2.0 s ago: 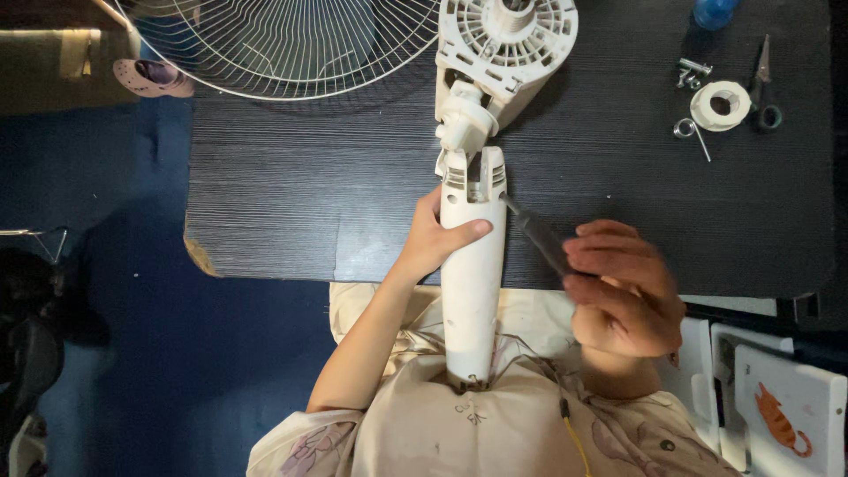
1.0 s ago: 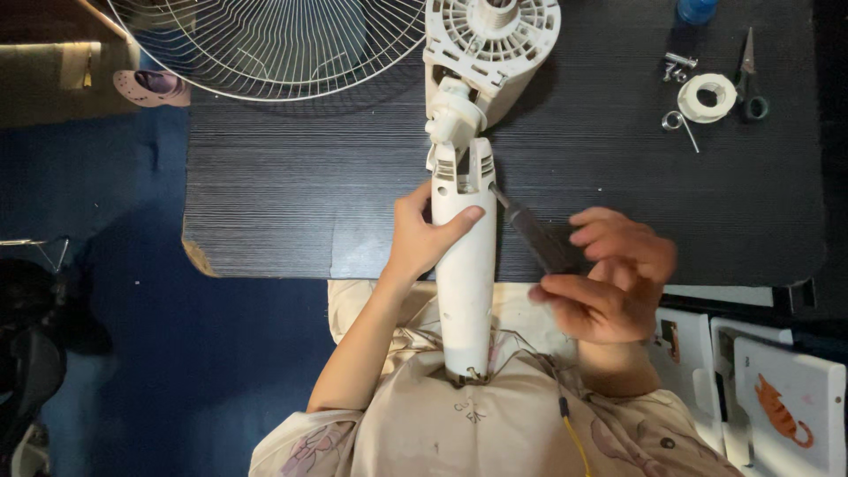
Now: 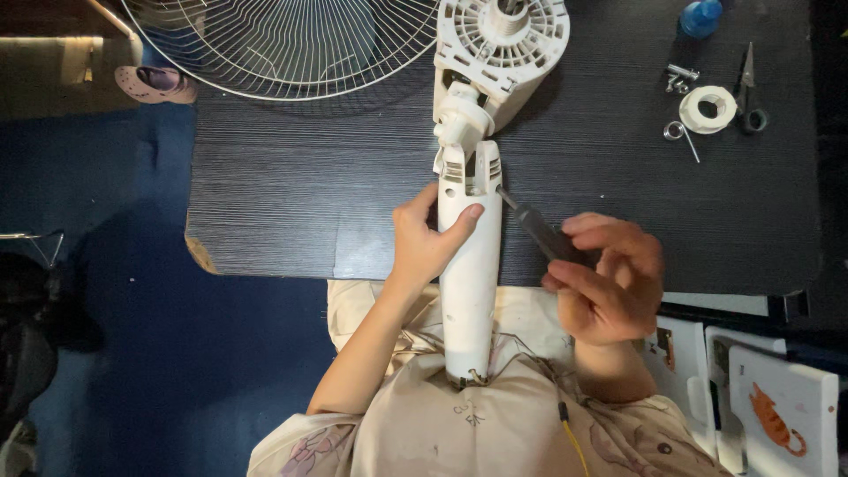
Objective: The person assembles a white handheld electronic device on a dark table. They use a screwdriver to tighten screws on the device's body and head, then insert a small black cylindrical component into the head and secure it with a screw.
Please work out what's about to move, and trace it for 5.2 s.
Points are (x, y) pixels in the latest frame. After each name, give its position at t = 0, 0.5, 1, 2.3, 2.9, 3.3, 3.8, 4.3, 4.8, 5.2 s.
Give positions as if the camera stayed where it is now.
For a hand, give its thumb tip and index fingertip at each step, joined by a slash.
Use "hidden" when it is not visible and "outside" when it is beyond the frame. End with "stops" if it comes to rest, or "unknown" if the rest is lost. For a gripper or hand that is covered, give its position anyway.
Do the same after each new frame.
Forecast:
black-handled screwdriver: (543, 233) (534, 238) (503, 235) (484, 249) (475, 241) (476, 254) (483, 244) (475, 238) (472, 228) (456, 224)
left hand: (478, 210)/(461, 192) (487, 210)/(473, 177) (485, 213)/(471, 178) (483, 235)/(475, 214) (499, 246)/(459, 241) (501, 285)/(473, 240) (490, 238)/(462, 236) (463, 226)/(462, 207) (460, 225)/(454, 214) (473, 224)/(448, 190)
right hand: (554, 272)/(564, 264) (568, 271)/(587, 259) (510, 253)/(515, 256) (482, 288)/(476, 263) (483, 305)/(481, 296) (481, 312)/(482, 294) (486, 280)/(482, 279) (499, 270)/(486, 269) (497, 272)/(489, 258) (465, 277)/(467, 264)

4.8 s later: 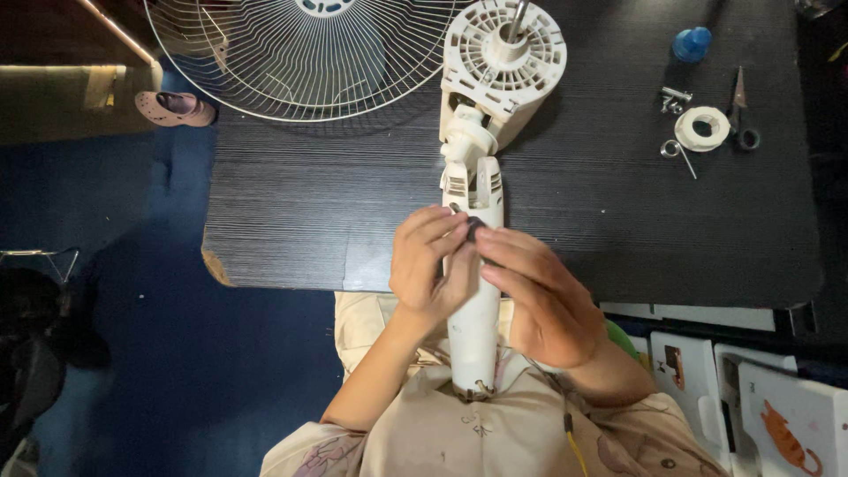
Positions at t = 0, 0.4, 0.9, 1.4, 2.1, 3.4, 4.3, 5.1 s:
white fan control column: (473, 281) (467, 276) (467, 268) (464, 263) (432, 262) (461, 244) (457, 219) (460, 218)
black-handled screwdriver: (481, 237) (466, 233) (594, 188) (569, 156) (546, 182) (546, 182) (582, 258) (527, 298)
left hand: (469, 235)/(463, 224) (481, 235)/(457, 202) (479, 273)/(441, 208) (490, 274)/(452, 199) (457, 280)/(446, 191) (465, 235)/(448, 205) (447, 204)/(450, 186) (454, 204)/(451, 192)
right hand: (506, 279)/(498, 264) (474, 284)/(477, 270) (664, 223)/(682, 206) (587, 169)/(610, 156) (516, 184)/(503, 168) (686, 100)/(669, 83) (596, 258)/(593, 241) (507, 308)/(527, 286)

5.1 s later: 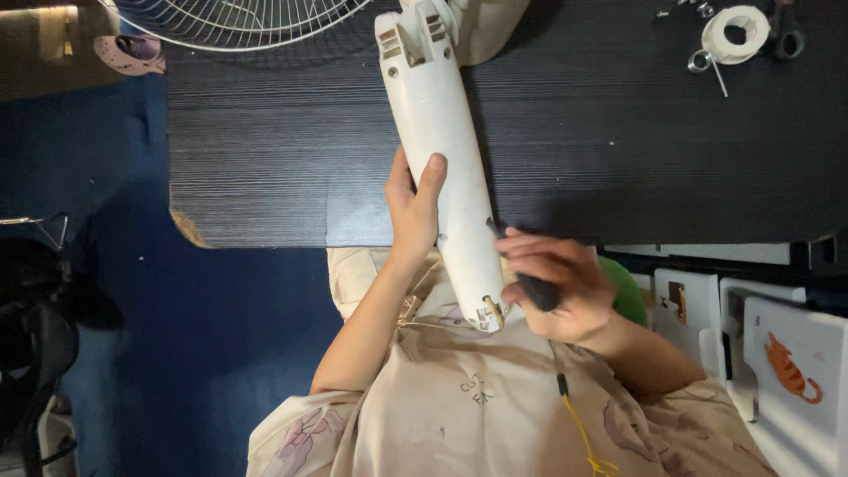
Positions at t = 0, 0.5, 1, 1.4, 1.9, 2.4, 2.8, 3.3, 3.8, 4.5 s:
black-handled screwdriver: (522, 265) (532, 246) (523, 248) (521, 256) (529, 238) (546, 248) (537, 255) (548, 246) (545, 244) (512, 275)
left hand: (438, 155)/(435, 138) (441, 158)/(437, 138) (446, 165)/(446, 145) (442, 164)/(445, 145) (448, 166)/(447, 150) (453, 172)/(446, 149) (452, 181)/(458, 159) (465, 198)/(462, 160) (471, 213)/(471, 169) (460, 209)/(456, 157)
right hand: (499, 279)/(521, 254) (535, 275)/(532, 256) (533, 291)/(530, 266) (536, 297)/(529, 278) (545, 293)/(542, 274) (529, 291)/(559, 271) (528, 293)/(546, 268) (551, 281)/(569, 269) (544, 280)/(575, 266) (521, 305)/(548, 311)

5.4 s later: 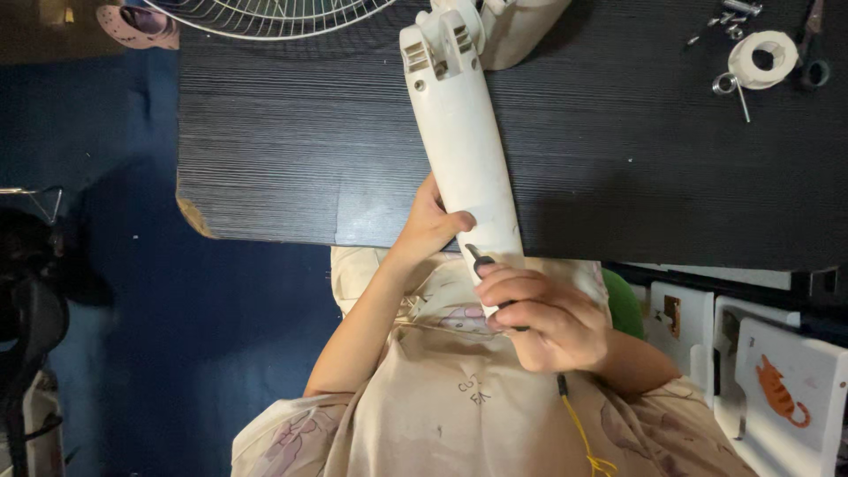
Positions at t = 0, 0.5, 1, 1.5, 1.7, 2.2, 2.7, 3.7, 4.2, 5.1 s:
black-handled screwdriver: (493, 282) (511, 282) (510, 286) (501, 294) (514, 295) (492, 303) (503, 292) (494, 301) (501, 296) (498, 305)
right hand: (496, 311)/(507, 314) (505, 337)/(525, 309) (522, 358)/(521, 354) (475, 374)/(499, 334) (494, 359)/(492, 347) (476, 383)/(491, 331) (497, 342)/(498, 336) (493, 366)/(492, 351) (500, 347)/(508, 341) (488, 364)/(497, 353)

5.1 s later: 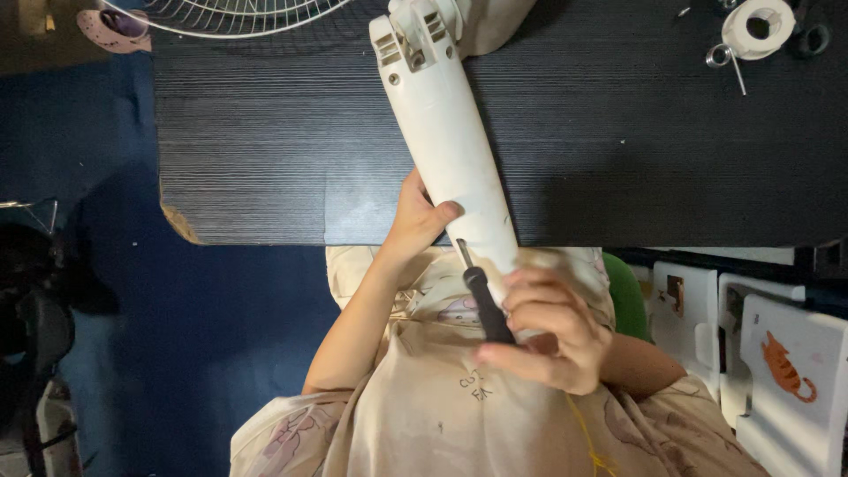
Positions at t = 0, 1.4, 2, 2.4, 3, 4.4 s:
white fan control column: (453, 170) (457, 166) (457, 174) (463, 162) (468, 159) (366, 188)
black-handled screwdriver: (484, 298) (571, 91) stops
left hand: (452, 208)/(460, 164) (432, 170)/(457, 154) (502, 191)/(418, 152) (491, 155)/(408, 94) (499, 140)/(406, 90) (404, 190)/(365, 89)
right hand: (480, 356)/(488, 345) (531, 198)/(519, 172) (497, 174)/(448, 172) (490, 132)/(443, 135) (479, 123)/(437, 131) (630, 5)/(611, 40)

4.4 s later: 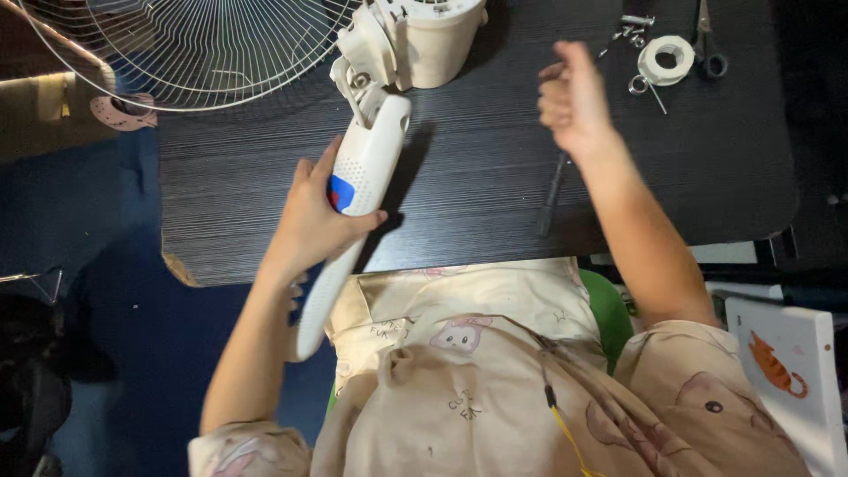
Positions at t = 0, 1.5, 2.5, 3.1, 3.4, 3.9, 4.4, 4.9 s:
white fan control column: (344, 225) (272, 228) (245, 216) (251, 197) (251, 187) (301, 212) (342, 246) (262, 191)
black-handled screwdriver: (555, 186) (534, 185) (582, 114) (564, 116) stops
white fan motor head: (419, 37) (419, 37) (419, 37) (419, 37) (419, 37) (419, 37) (427, 2) (423, 4)
left hand: (379, 224)/(336, 139) (355, 222)/(306, 129) (311, 214)/(295, 148) (327, 185)/(279, 142) (313, 169)/(282, 148) (353, 205)/(319, 168) (399, 246)/(359, 188) (347, 223)/(322, 152)
right hand: (562, 48)/(552, 77) (510, 246)/(518, 206) (548, 170)/(561, 144) (545, 162)/(557, 133) (544, 163)/(562, 129) (544, 164)/(561, 131) (545, 161)/(561, 129) (537, 177)/(550, 140)

